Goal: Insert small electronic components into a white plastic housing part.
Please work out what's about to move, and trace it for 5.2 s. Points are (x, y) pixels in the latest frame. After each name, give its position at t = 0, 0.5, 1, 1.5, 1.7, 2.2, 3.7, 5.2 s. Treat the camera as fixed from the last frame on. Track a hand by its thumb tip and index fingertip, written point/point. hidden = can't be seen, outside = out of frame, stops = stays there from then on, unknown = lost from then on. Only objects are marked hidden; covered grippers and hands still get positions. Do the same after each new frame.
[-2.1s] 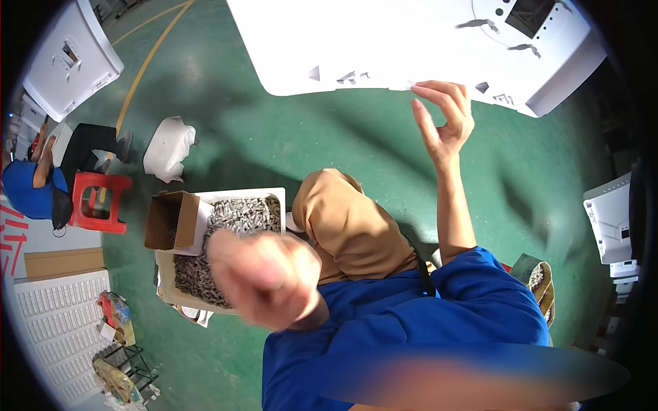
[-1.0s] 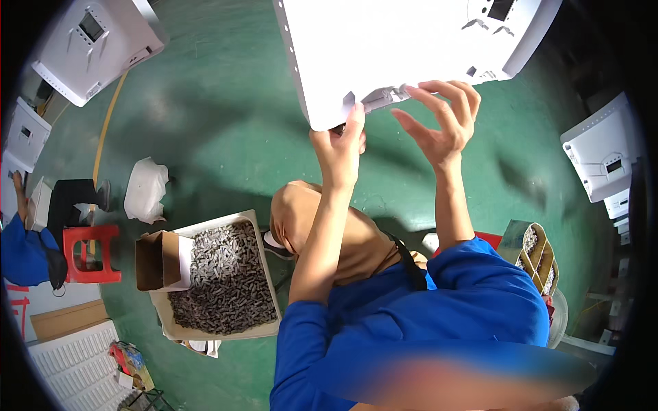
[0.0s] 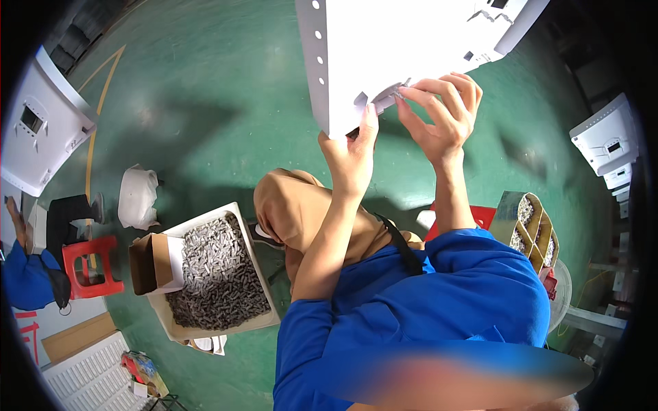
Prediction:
white plastic housing panel: (401, 49) (410, 53) (420, 54) (438, 58) (455, 48) (578, 109) stops
white plastic housing panel: (43, 123) (43, 123) (43, 123) (43, 123) (43, 123) (43, 123) (43, 123) (245, 22)
handful of small gray cylindrical components: (353, 134) (357, 131) (370, 129) (385, 127) (372, 145) (351, 174) hidden (283, 102)
left hand: (368, 107)/(363, 108) (373, 106)/(376, 117) (389, 109)/(389, 117) (401, 108)/(403, 113) (408, 109)/(408, 112) (350, 161)/(360, 152) (277, 143)/(292, 147) (278, 70)/(288, 92)
right hand: (406, 98)/(408, 94) (425, 136)/(436, 135) (432, 98)/(439, 94) (443, 92)/(443, 96) (453, 87)/(453, 92) (393, 143)/(387, 131) (305, 174)/(303, 156) (395, 72)/(398, 64)

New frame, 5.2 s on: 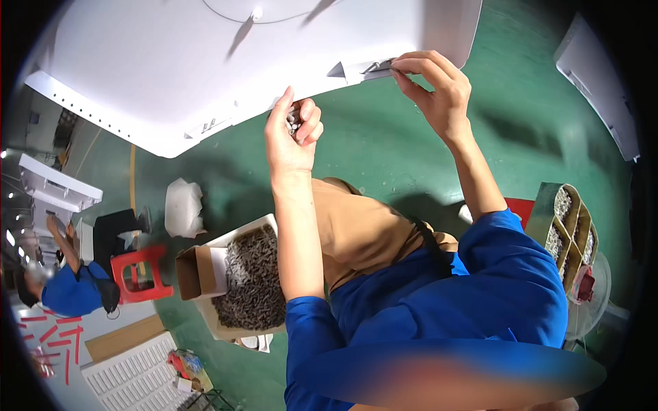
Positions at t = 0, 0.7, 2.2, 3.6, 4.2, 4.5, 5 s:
white plastic housing panel: (236, 57) (262, 58) (288, 46) (357, 24) (390, 8) (400, 15) (402, 15)
handful of small gray cylindrical components: (294, 121) (352, 121) (413, 116) (444, 118) (457, 114) (466, 117) (451, 143)
left hand: (284, 91)/(297, 111) (350, 92)/(356, 113) (394, 84)/(420, 109) (435, 89)/(450, 119) (449, 86)/(461, 113) (459, 87)/(477, 108) (446, 96)/(466, 107)
right hand: (400, 73)/(400, 66) (434, 63)/(444, 66) (434, 119)/(440, 110) (499, 87)/(511, 95) (509, 92)/(515, 90) (515, 94)/(521, 95) (495, 88)/(500, 86)

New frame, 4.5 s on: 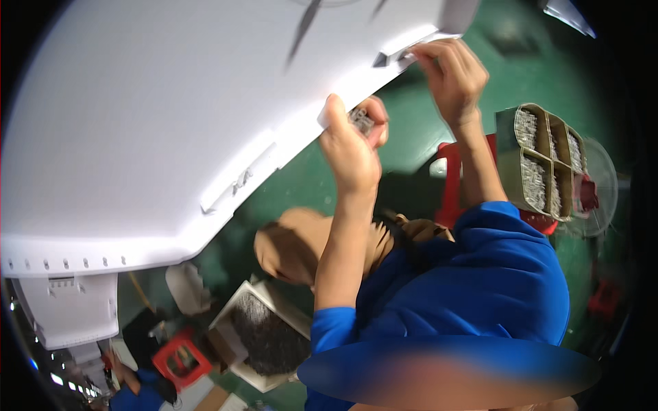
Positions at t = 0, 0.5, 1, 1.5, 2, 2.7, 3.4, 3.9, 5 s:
white plastic housing panel: (185, 108) (183, 110) (275, 50) (329, 31) (344, 27) (395, 30) (481, 34) (480, 12) hidden
handful of small gray cylindrical components: (360, 121) (344, 177) (371, 129) (405, 125) (416, 122) (426, 99) (455, 85) hidden hidden
left hand: (336, 92)/(370, 102) (309, 133)/(353, 112) (343, 92)/(380, 103) (381, 89)/(416, 116) (394, 84)/(429, 122) (407, 65)/(431, 73) (447, 53)/(472, 76) (461, 38)/(475, 61) (257, 324)/(271, 317)
right hand: (417, 50)/(424, 48) (384, 61)/(389, 55) (397, 132)/(390, 109) (460, 75)/(462, 60) (447, 66)/(450, 55) (446, 124)/(456, 114) (499, 59)/(505, 50) (487, 32)/(492, 30) (231, 281)/(227, 280)

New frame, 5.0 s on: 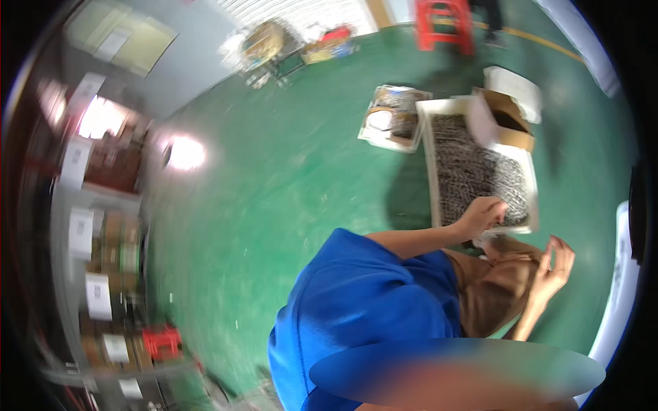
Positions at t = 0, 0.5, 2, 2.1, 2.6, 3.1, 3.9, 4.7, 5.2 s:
handful of small gray cylindrical components: hidden hidden (487, 201) (490, 201) (505, 202) (521, 187) hidden hidden hidden
left hand: (504, 207)/(497, 222) (475, 200)/(469, 202) (487, 185)/(493, 195) (490, 184)/(494, 197) (510, 183)/(518, 191) (535, 168)/(528, 183) (608, 131)/(600, 142) (594, 225)/(586, 228) (581, 300)/(567, 298)
right hand: (551, 247)/(553, 241) (508, 190)/(510, 176) (483, 203)/(486, 196) (488, 203)/(489, 197) (520, 196)/(514, 199) (527, 209)/(526, 208) (531, 191)/(530, 191) (576, 347)/(581, 355) (580, 357)/(583, 365)

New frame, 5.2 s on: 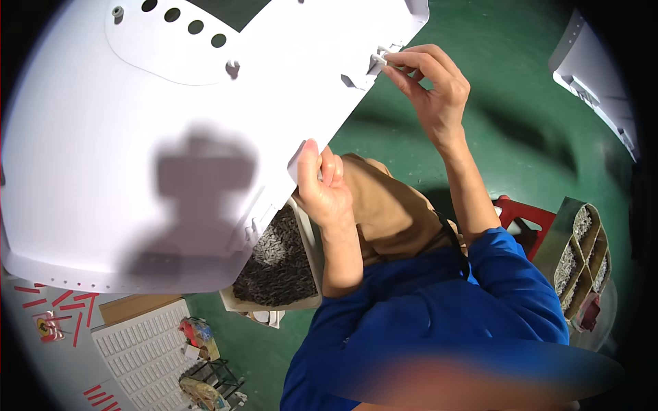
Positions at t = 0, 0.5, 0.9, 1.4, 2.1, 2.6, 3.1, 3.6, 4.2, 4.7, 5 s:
white plastic housing panel: (185, 128) (192, 150) (184, 194) (194, 168) (215, 161) (231, 141) (276, 118) (304, 95) (397, 7) (446, 5) (446, 5)
handful of small gray cylindrical components: hidden hidden hidden hidden hidden hidden hidden hidden hidden (349, 170) (333, 183)
left hand: (309, 141)/(312, 173) (319, 140)/(324, 169) (321, 120)/(322, 125) (256, 196)/(271, 197) (330, 170)/(340, 187) (338, 165)/(348, 191) (349, 153)/(353, 162) (360, 145)/(366, 155) (402, 150)/(390, 133) (336, 159)/(340, 150) (320, 172)/(323, 158)
right hand: (388, 68)/(394, 57) (386, 58)/(393, 59) (363, 91)/(362, 84) (345, 107)/(349, 100) (359, 126)/(360, 124) (356, 127)/(366, 125) (372, 140)/(377, 129) (378, 121)/(389, 120) (398, 160)/(400, 160) (343, 195)/(340, 184) (332, 196)/(327, 184)

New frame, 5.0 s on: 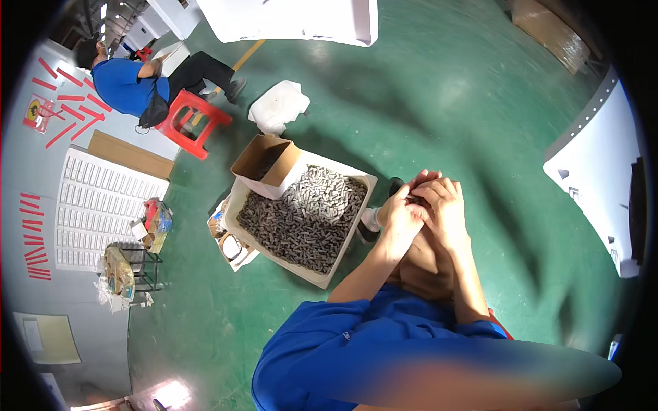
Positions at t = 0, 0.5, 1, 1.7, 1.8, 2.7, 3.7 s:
handful of small gray cylindrical components: (415, 197) (443, 184) (464, 173) (466, 182) (465, 181) (466, 184) hidden
left hand: (411, 180)/(426, 173) (398, 179)/(410, 172) (462, 157)/(471, 160) (464, 169)/(471, 169) (463, 168)/(471, 169) (463, 165)/(470, 172) (459, 154)/(463, 160)
right hand: (414, 206)/(418, 194) (407, 188)/(407, 182) (323, 157)/(325, 153) (319, 203)/(320, 196) (318, 212)/(316, 199) (315, 207)/(315, 201) (322, 206)/(317, 197)

